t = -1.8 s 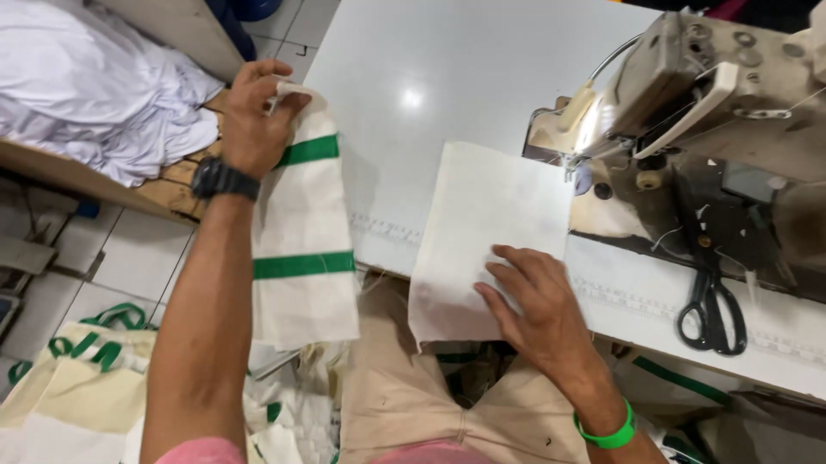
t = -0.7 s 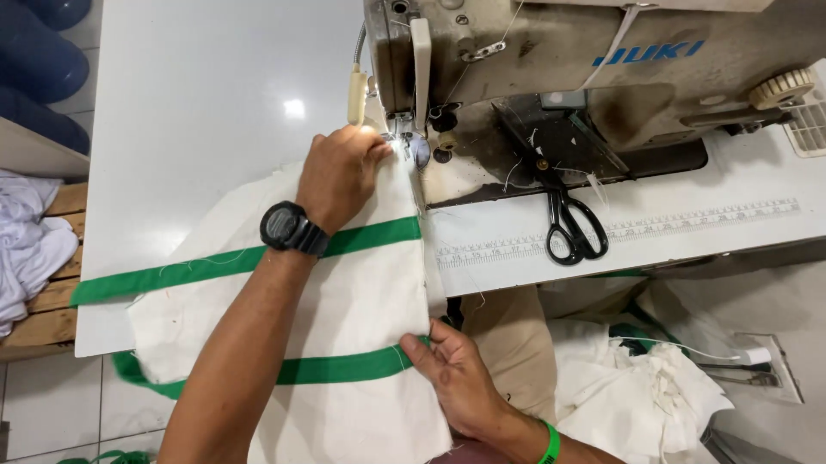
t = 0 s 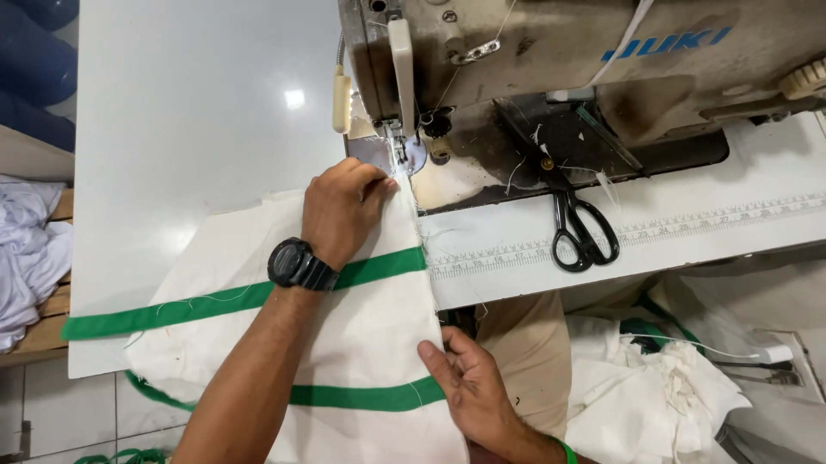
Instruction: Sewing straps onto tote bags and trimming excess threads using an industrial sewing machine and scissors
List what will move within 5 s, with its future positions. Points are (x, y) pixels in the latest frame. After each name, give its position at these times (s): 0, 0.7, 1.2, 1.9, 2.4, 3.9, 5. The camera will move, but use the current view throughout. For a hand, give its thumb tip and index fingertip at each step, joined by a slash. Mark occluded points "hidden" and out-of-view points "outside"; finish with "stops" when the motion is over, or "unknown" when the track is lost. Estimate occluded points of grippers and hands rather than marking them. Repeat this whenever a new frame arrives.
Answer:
white tote bag panel with green strap: (310, 329) (307, 319) (301, 300) (283, 274) (283, 271) (271, 265) (292, 274)
left hand: (393, 183)/(382, 187) (393, 179)/(382, 191) (399, 180)/(389, 185) (399, 180)/(391, 179) (396, 198)/(398, 187) (405, 206)/(401, 181) (180, 259)/(111, 237)
right hand: (424, 349)/(417, 352) (429, 338)/(446, 366) (421, 346)/(458, 375) (404, 223)/(405, 214) (406, 228)/(411, 215) (651, 147)/(731, 101) (433, 364)/(438, 351)

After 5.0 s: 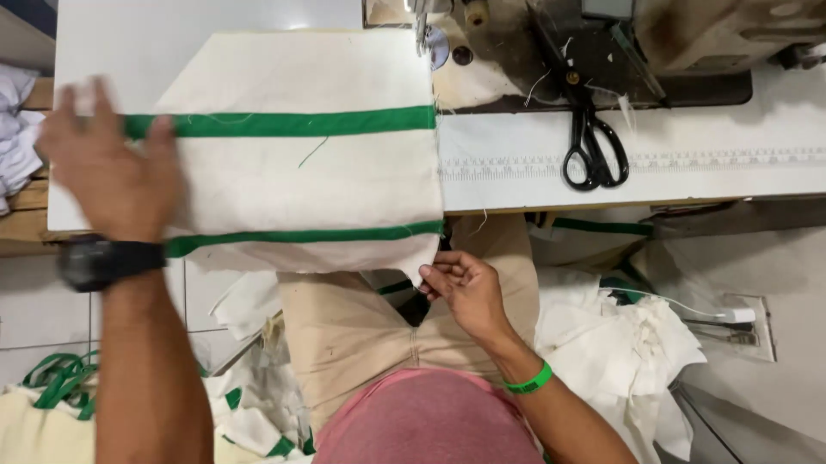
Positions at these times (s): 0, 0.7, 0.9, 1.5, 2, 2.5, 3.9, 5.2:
white tote bag panel with green strap: (290, 157) (251, 169) (273, 180) (283, 168) (284, 177) (286, 190) (278, 187) (273, 116)
left hand: (170, 122)/(96, 77) (37, 58)/(27, 61) (108, 108)/(91, 106) (375, 329)/(389, 225) (391, 302)/(412, 290) (422, 335)/(429, 325) (428, 183)/(428, 151) (422, 120)/(418, 65)
right hand: (422, 273)/(429, 263) (401, 311)/(410, 312) (409, 312)/(426, 319) (416, 301)/(433, 312) (427, 267)/(426, 262) (435, 324)/(437, 297) (436, 310)/(428, 303) (451, 227)/(429, 227)

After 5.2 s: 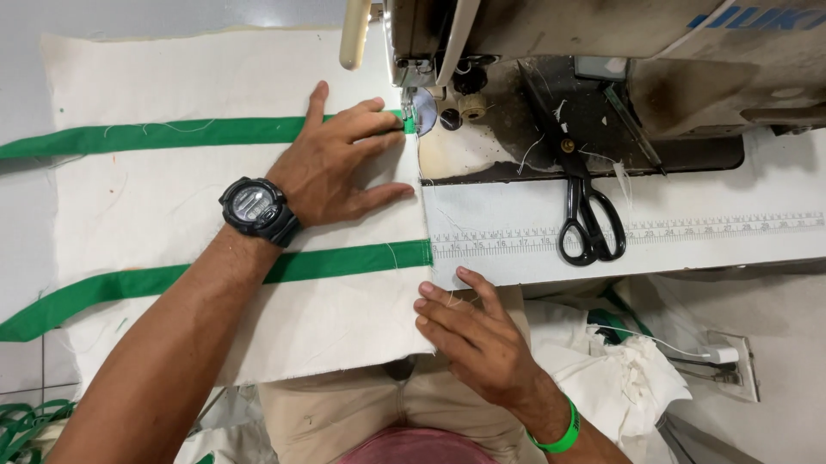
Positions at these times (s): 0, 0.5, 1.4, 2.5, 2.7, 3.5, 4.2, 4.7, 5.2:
white tote bag panel with green strap: (239, 206) (241, 163) (240, 131) (233, 97) (234, 98) (236, 70) (230, 18) outside outside
left hand: (408, 195)/(403, 137) (404, 154)/(397, 95) (407, 176)/(414, 152) (403, 234)/(394, 235) (409, 235)/(394, 231) (410, 177)/(409, 134) (397, 121)/(391, 94) (388, 78)/(383, 48) (393, 86)/(397, 60)
right hand: (443, 325)/(419, 325) (452, 273)/(422, 269) (426, 251)/(407, 245) (424, 230)/(421, 232) (418, 236)/(414, 235) (410, 229)/(408, 208) (410, 182)/(414, 163) (419, 174)/(433, 122) (688, 150)/(797, 101)

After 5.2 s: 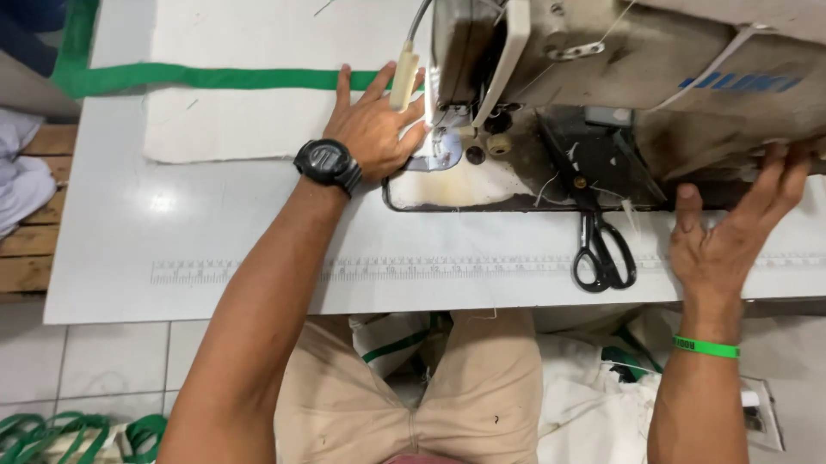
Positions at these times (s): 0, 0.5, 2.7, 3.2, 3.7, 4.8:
white tote bag panel with green strap: (290, 45) (293, 43) (289, 35) (290, 35) (240, 125) (280, 297)
left hand: (425, 124)/(428, 102) (421, 119)/(426, 101) (428, 124)/(421, 108) (428, 123)/(426, 97) (364, 148)/(348, 102) (391, 298)/(403, 277)
right hand: (687, 186)/(780, 147) (695, 190)/(713, 192) unknown

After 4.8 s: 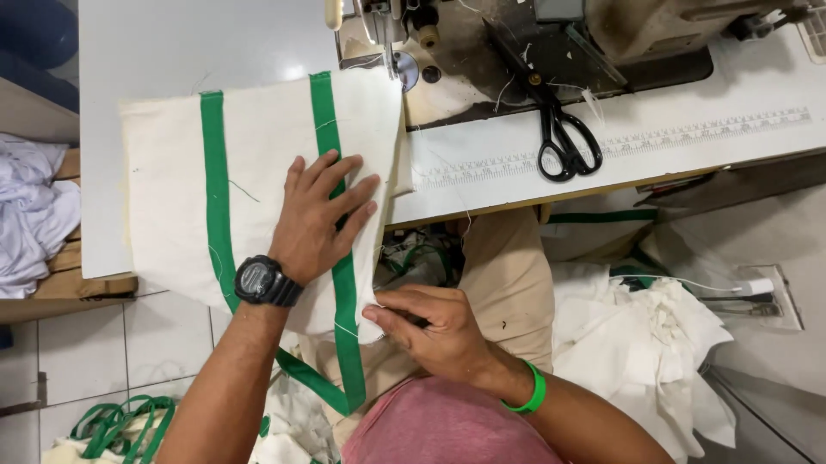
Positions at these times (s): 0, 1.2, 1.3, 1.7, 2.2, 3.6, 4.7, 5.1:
white tote bag panel with green strap: (261, 200) (262, 208) (264, 211) (272, 208) (294, 230) (300, 234) (280, 237) (278, 226)
left hand: (369, 203)/(376, 182) (369, 261)/(365, 256) (385, 271)/(378, 268) (389, 187)/(381, 143) (169, 188)/(136, 176) (196, 315)/(188, 321) (163, 382)/(154, 401) (312, 207)/(298, 176)
right hand: (369, 316)/(370, 302) (401, 230)/(398, 211) (403, 232)/(401, 212) (414, 225)/(415, 210) (422, 225)/(418, 210) stops

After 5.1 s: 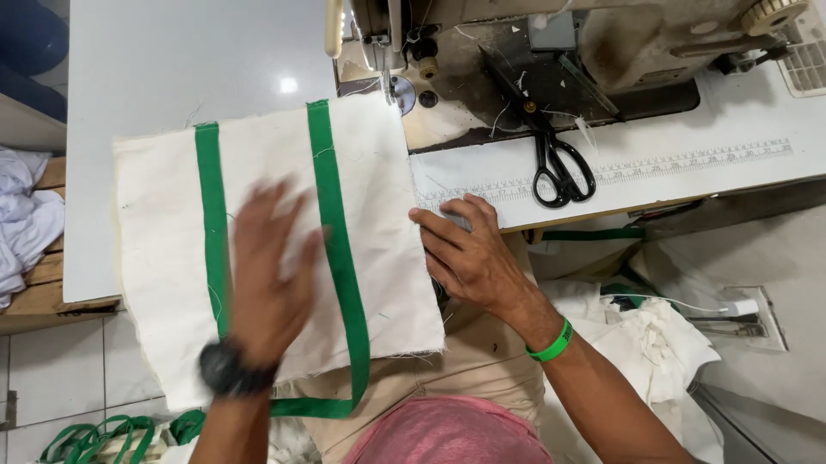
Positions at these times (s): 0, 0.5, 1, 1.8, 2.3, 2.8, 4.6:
white tote bag panel with green strap: (274, 251) (272, 247) (274, 235) (268, 235) (263, 216) (255, 168) (251, 112)
left hand: (308, 233)/(295, 202) (393, 207)/(386, 163) (409, 216)/(405, 195) (406, 229)/(410, 216) (397, 215)/(400, 205) (383, 157)/(379, 151) (393, 148)/(385, 99)
right hand: (421, 251)/(416, 235) (423, 251)/(417, 231) (423, 249)/(418, 230) (422, 245)/(417, 225) (414, 240)/(415, 212) (403, 189)/(404, 154) (616, 99)/(670, 63)

